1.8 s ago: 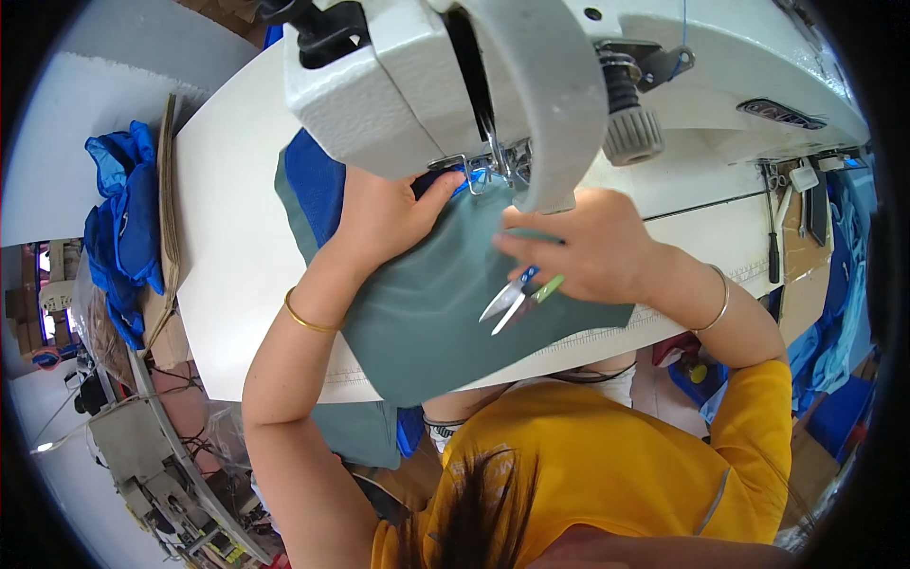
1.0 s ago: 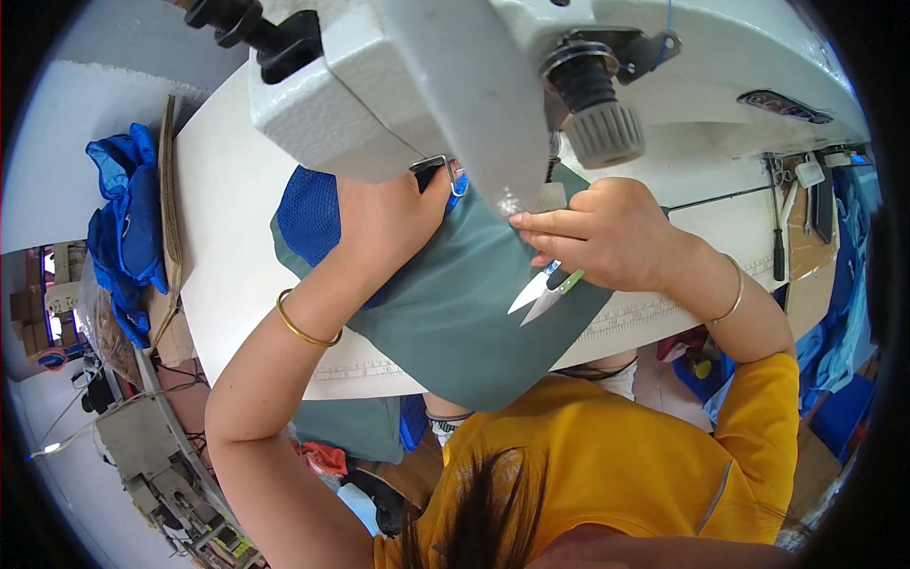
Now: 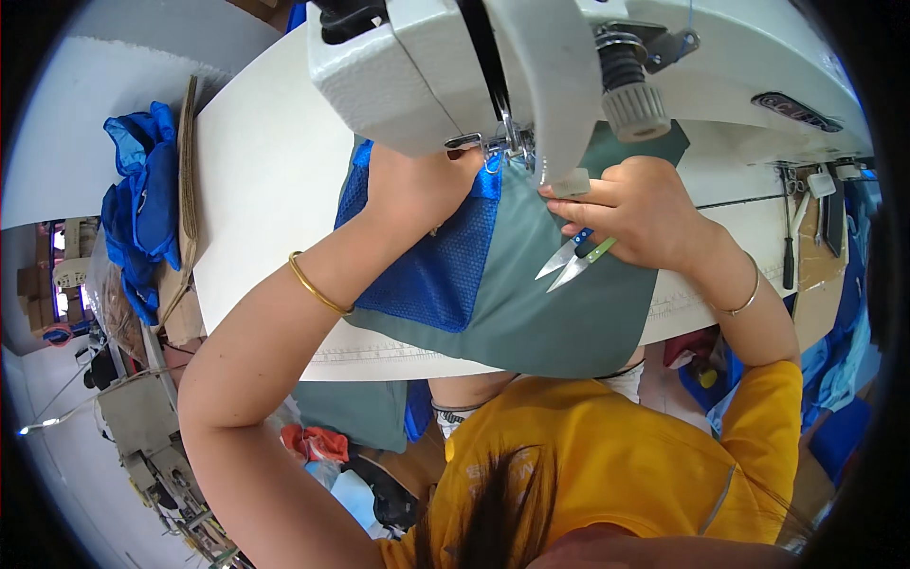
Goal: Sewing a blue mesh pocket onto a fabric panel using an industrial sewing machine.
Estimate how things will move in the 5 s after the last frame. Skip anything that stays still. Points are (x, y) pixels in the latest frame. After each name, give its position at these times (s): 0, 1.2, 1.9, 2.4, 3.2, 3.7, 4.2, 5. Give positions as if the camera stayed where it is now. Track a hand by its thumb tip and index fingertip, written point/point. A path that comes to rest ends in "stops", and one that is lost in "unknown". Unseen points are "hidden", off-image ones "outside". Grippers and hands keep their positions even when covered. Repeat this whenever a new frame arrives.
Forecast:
gray-green fabric panel: (512, 263) (545, 266) (551, 259) (529, 250) (523, 246) (527, 243) (542, 223) (448, 273)
blue and green thread snips: (576, 256) (600, 204) (602, 175) (611, 156) (610, 158) (610, 168) (594, 307) (818, 238)
left hand: (470, 151)/(460, 149) (469, 150)/(469, 164) (480, 151)/(468, 171) (484, 147)/(475, 160) (482, 145)/(476, 151) (484, 144)/(476, 148) (469, 134)/(468, 149) (363, 244)/(352, 259)
right hand: (588, 225)/(569, 214) (595, 142)/(609, 123) (593, 122)/(604, 109) (623, 125)/(608, 112) (601, 124)/(601, 105) (594, 124)/(606, 118) (580, 256)/(608, 246) (807, 248)/(819, 259)

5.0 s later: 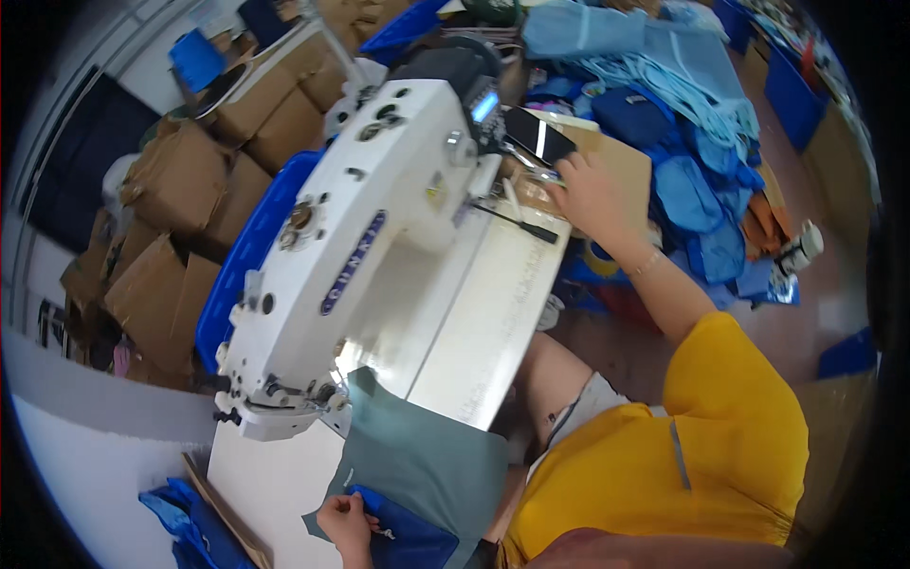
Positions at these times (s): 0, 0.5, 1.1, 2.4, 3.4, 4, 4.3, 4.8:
gray-green fabric panel: (412, 469) (409, 465) (414, 465) (389, 467) (384, 466) (398, 478) stops
blue mesh drawstring pocket: (690, 192) (693, 202) (618, 207) (453, 519) (437, 518) (449, 526) (467, 531) (470, 532)
blue and green thread snips: (540, 174) (557, 182) stops
left hand: (355, 492)/(357, 504) (345, 479)/(337, 485) (454, 460)/(466, 421) (447, 539)/(428, 525) (434, 534)/(411, 522) (475, 556)/(444, 529) (495, 548)/(467, 539) (483, 537)/(460, 528)
right hand: (549, 186)/(561, 174) (686, 214)/(692, 208) (697, 171)/(662, 147) (408, 443)/(381, 422) (385, 420)/(363, 396) (473, 512)/(435, 494) (498, 527)/(462, 514) (504, 516)/(487, 513)

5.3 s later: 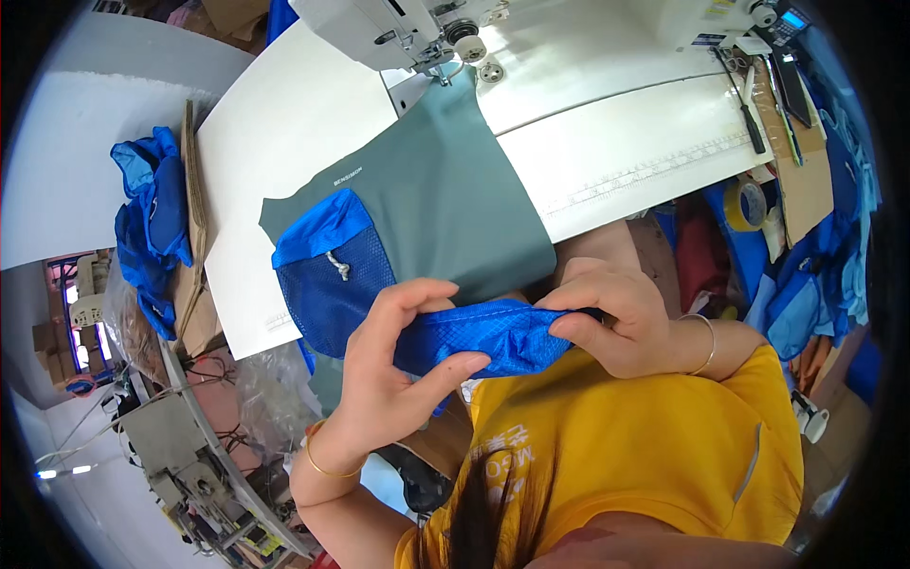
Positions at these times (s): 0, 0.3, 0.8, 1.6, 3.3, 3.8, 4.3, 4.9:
blue mesh drawstring pocket: (486, 339) (504, 350) (506, 381) (514, 356) (528, 366) (522, 382) (475, 365) (468, 365)
left hand: (490, 359)/(465, 296) (494, 373)/(481, 331) (480, 373)/(483, 358) (490, 375)/(489, 345) (508, 355)/(508, 346) (477, 383)/(475, 368) (503, 409)/(459, 384) (424, 377)/(410, 366)
right hand: (546, 333)/(537, 312) (548, 351)/(538, 330) (537, 381)/(533, 355) (550, 363)/(545, 339) unknown

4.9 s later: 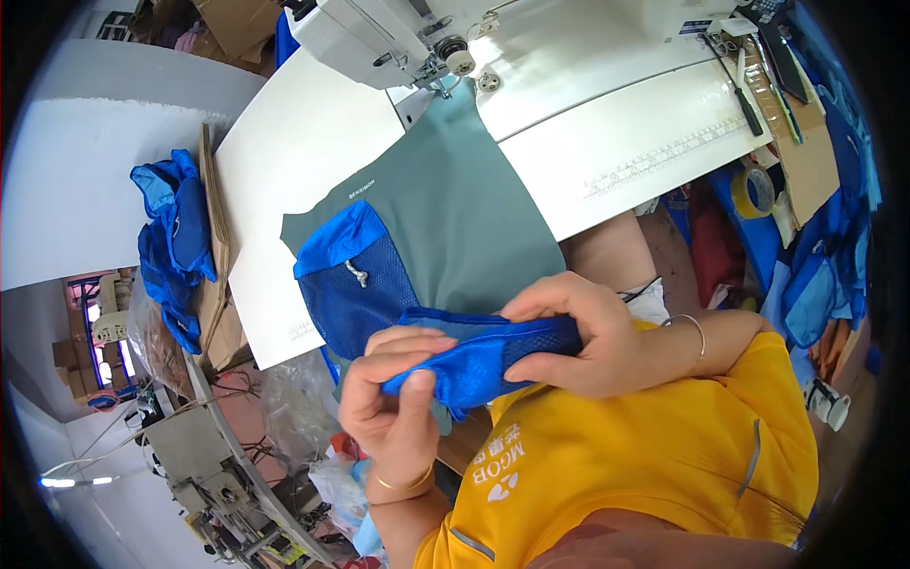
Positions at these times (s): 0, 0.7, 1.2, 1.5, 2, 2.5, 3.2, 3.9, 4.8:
gray-green fabric panel: (434, 213) (434, 213) (434, 213) (434, 213) (434, 213) (434, 213) (434, 213) (459, 173) (516, 281)
blue mesh drawstring pocket: (476, 358) (485, 366) (475, 356) (439, 302) (446, 233) (447, 229) (454, 218) (456, 219) (418, 210)
left hand: (434, 370)/(422, 361) (436, 375)/(421, 369) (412, 352)/(403, 357) (384, 250)/(368, 241) (458, 149)/(455, 143) (444, 149)/(439, 147) (449, 133)/(446, 127) (463, 171)/(466, 147) (476, 173)/(471, 144)
right hand: (513, 358)/(512, 327) (512, 387)/(515, 346) (508, 364)/(509, 339) (476, 317)/(492, 324) (482, 193)/(498, 210) (483, 197)/(497, 216) (480, 187)/(497, 213) (477, 191)/(492, 212) (499, 142)/(480, 123)

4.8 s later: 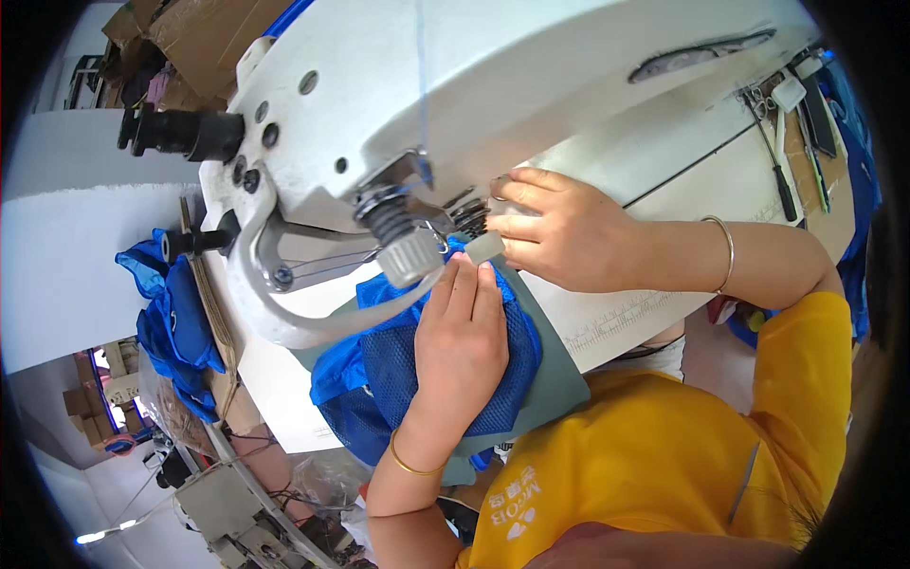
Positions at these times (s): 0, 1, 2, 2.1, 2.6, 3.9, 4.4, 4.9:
gray-green fabric panel: (533, 377) (526, 357) (519, 357) (521, 358) (529, 350) (528, 343) (522, 335) (509, 359)
blue mesh drawstring pocket: (434, 349) (413, 331) (414, 319) (416, 320) (405, 323) (404, 314) (417, 301) (422, 303)
left hand: (491, 296)/(484, 265) (470, 260)/(466, 233) (476, 272)/(467, 247) (475, 272)/(466, 246) (479, 268)/(470, 244) (471, 263)/(467, 234) (485, 349)/(470, 319) (471, 344)/(479, 328)
right hand: (514, 257)/(491, 234) (496, 223)/(498, 200) (477, 273)/(499, 293) (480, 272)/(501, 293) (518, 252)/(521, 239) (514, 246)/(516, 224) (519, 240)/(496, 215) (480, 266)/(481, 282)

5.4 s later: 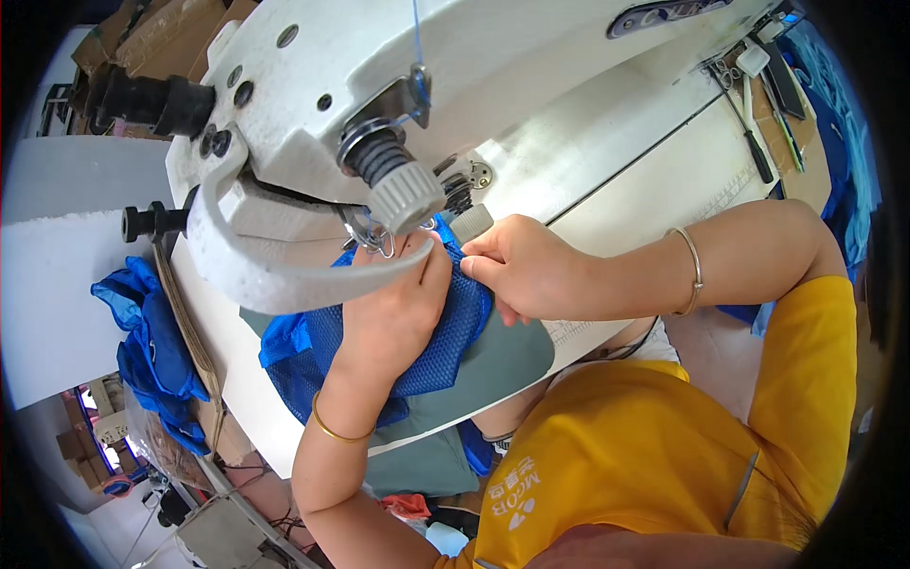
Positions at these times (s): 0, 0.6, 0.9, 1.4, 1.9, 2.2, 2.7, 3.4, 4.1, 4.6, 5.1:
gray-green fabric panel: (498, 363) (504, 360) (507, 357) (508, 347) (505, 337) (492, 330) (458, 330) (455, 363) (468, 369) (478, 323) (497, 289)
blue mesh drawstring pocket: (427, 320) (412, 324) (387, 331) (377, 326) (381, 324) (395, 305) (367, 310) (388, 337) (354, 317) (379, 313) (417, 308)
left hand: (428, 269)/(438, 237) (446, 282)/(455, 244) (456, 280)/(461, 243) (456, 268)/(459, 241) (444, 262)/(443, 241) (462, 373)/(451, 338) (360, 348)/(377, 325) (389, 353)/(390, 336) (437, 358)/(400, 342) (423, 364)/(432, 349) (495, 363)/(495, 345)
right hand: (468, 268)/(487, 296) (472, 261)/(493, 293) (517, 285)/(496, 263) (526, 276)/(502, 245) (519, 267)/(491, 241) (519, 260)/(487, 232) (519, 254)/(489, 233) (450, 335)/(425, 317) (439, 342)/(424, 323) (478, 255)/(447, 245) (550, 339)/(542, 319)

